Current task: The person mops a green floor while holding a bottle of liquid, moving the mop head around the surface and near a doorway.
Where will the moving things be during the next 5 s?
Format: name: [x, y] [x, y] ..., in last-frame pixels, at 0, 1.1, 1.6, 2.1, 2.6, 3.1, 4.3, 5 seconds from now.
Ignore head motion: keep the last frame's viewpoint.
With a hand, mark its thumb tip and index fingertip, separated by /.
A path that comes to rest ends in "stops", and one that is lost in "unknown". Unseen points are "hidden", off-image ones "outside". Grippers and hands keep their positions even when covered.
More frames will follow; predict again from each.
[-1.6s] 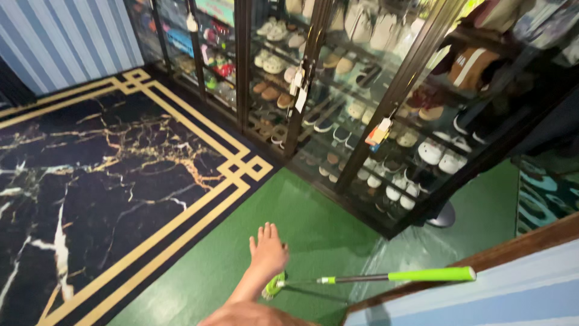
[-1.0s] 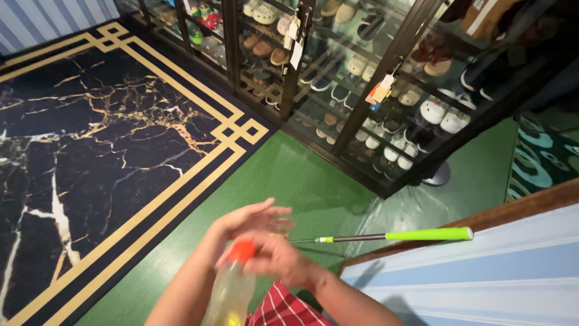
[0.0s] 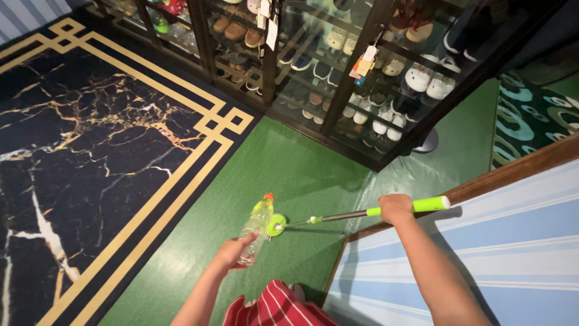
green-handled spin mop: [345, 216] [307, 245] [293, 256] [315, 186] [334, 228] [351, 194] [282, 163] [289, 176]
clear plastic bottle with orange cap: [256, 229] [253, 236] [250, 236] [261, 224] [281, 228] [284, 227] [238, 217] [236, 212]
left hand: [256, 234]/[254, 247] [254, 250]/[247, 262] [250, 253]/[240, 261] [257, 245]/[244, 244] [282, 236]/[270, 247] [283, 234]/[272, 239] [239, 224]/[229, 234] [237, 220]/[231, 230]
right hand: [389, 209]/[388, 207] [328, 291]/[322, 261] [307, 297]/[306, 294] [324, 218]/[324, 218] [348, 261]/[348, 263] [352, 223]/[354, 224] [301, 193]/[302, 191] [306, 211]/[307, 209]

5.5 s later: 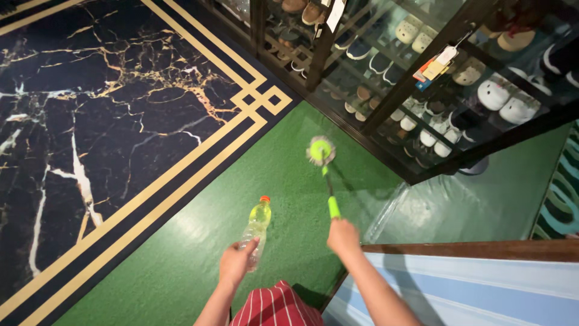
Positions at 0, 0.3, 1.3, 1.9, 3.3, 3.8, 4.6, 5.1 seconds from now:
green-handled spin mop: [328, 185] [292, 227] [231, 276] [242, 248] [305, 299] [336, 301] [368, 293] outside
clear plastic bottle with orange cap: [256, 231] [245, 234] [193, 280] [155, 325] [227, 325] outside outside outside
left hand: [255, 239]/[240, 245] [245, 242]/[233, 249] [189, 293]/[187, 296] outside outside outside outside outside
right hand: [336, 230]/[336, 226] [311, 282]/[309, 274] outside [256, 296]/[259, 295] outside outside outside outside

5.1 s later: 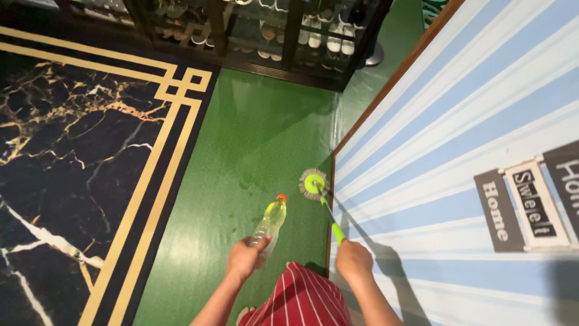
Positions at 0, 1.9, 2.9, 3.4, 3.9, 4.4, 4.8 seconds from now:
green-handled spin mop: [329, 214] [250, 232] [231, 225] [217, 223] [190, 222] [206, 272] [177, 258]
clear plastic bottle with orange cap: [270, 227] [201, 259] [186, 279] [181, 286] [172, 298] [165, 311] [155, 321]
left hand: [269, 236]/[260, 242] [198, 256]/[202, 268] [184, 288]/[190, 295] [177, 296]/[184, 304] [169, 307]/[179, 314] [161, 322]/outside outside
right hand: [345, 253]/[344, 248] [274, 246]/[271, 233] [269, 250]/[268, 241] [259, 262]/[256, 248] [222, 252]/[228, 247] [251, 303]/[251, 288] [215, 285]/[221, 277]

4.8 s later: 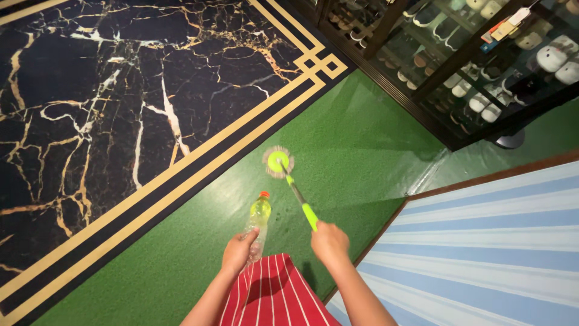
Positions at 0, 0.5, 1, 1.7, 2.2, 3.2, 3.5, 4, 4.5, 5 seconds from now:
green-handled spin mop: [298, 194] [305, 226] [314, 212] [329, 275] [370, 243] [409, 265] [396, 315] [404, 269] [304, 300] [280, 253]
clear plastic bottle with orange cap: [257, 225] [249, 223] [233, 230] [269, 249] [285, 261] [317, 282] [321, 279] [299, 276] [228, 271] [180, 264]
left hand: [256, 230]/[255, 241] [246, 228]/[241, 240] [230, 238]/[223, 243] [264, 258]/[253, 255] [281, 269]/[264, 260] [315, 288]/[298, 278] [319, 290]/[302, 281] [294, 291]/[274, 275] [219, 284]/[211, 271] [171, 278]/[165, 270]
right hand: [314, 234]/[318, 231] [322, 279]/[327, 266] [306, 252]/[313, 249] [315, 324]/[321, 322] [357, 293]/[364, 283] [394, 312]/[402, 306] outside [388, 312]/[399, 303] outside [256, 318]/[270, 295]

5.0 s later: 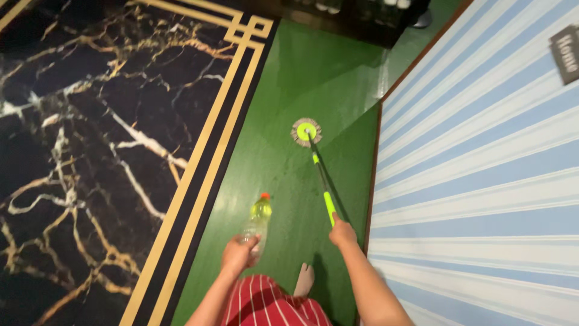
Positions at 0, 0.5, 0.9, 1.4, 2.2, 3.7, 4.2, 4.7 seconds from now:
green-handled spin mop: [322, 177] [289, 219] [283, 173] [278, 228] [329, 229] [380, 195] [365, 183] [353, 213]
clear plastic bottle with orange cap: [257, 226] [243, 237] [238, 243] [236, 249] [255, 262] [314, 231] [316, 225] [278, 241]
left hand: [258, 237]/[247, 239] [245, 246]/[237, 251] [242, 251]/[230, 256] [240, 257]/[229, 260] [259, 272]/[249, 273] [317, 239]/[300, 238] [317, 235]/[298, 230] [281, 249]/[266, 251]
right hand: [335, 231]/[333, 211] [318, 264]/[319, 249] [306, 221]/[305, 205] [314, 269]/[312, 254] [351, 269]/[352, 263] [390, 238]/[393, 233] [369, 220]/[374, 218] [377, 265]/[378, 250]

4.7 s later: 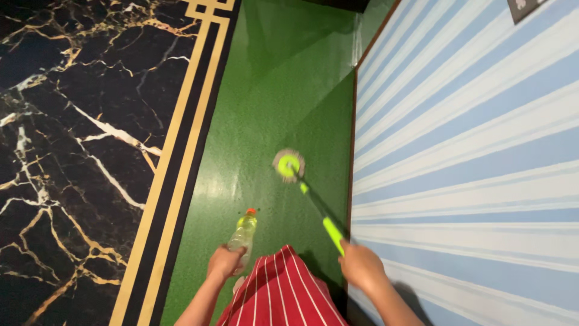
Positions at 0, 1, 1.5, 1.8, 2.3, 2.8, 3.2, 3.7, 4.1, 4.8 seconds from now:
green-handled spin mop: [316, 206] [272, 220] [265, 143] [313, 175] [342, 148] [369, 175] [363, 148] [332, 157] [308, 156] [233, 231]
clear plastic bottle with orange cap: [242, 238] [214, 246] [220, 226] [237, 212] [279, 200] [295, 189] [298, 183] [264, 187] [244, 200] [178, 253]
left hand: [245, 248]/[232, 249] [220, 251]/[213, 261] [223, 236]/[221, 241] [240, 221]/[233, 225] [279, 208]/[267, 211] [296, 196]/[282, 197] [298, 190]/[283, 190] [264, 198]/[248, 199] [243, 214]/[226, 209] [176, 262]/[170, 266]
right hand: [340, 258]/[342, 242] [300, 267]/[304, 253] [291, 182]/[290, 173] [344, 218]/[343, 206] [353, 184]/[355, 181] [385, 218]/[387, 210] [375, 186]/[375, 183] [345, 200]/[344, 194] [322, 197]/[321, 190] [256, 294]/[257, 270]

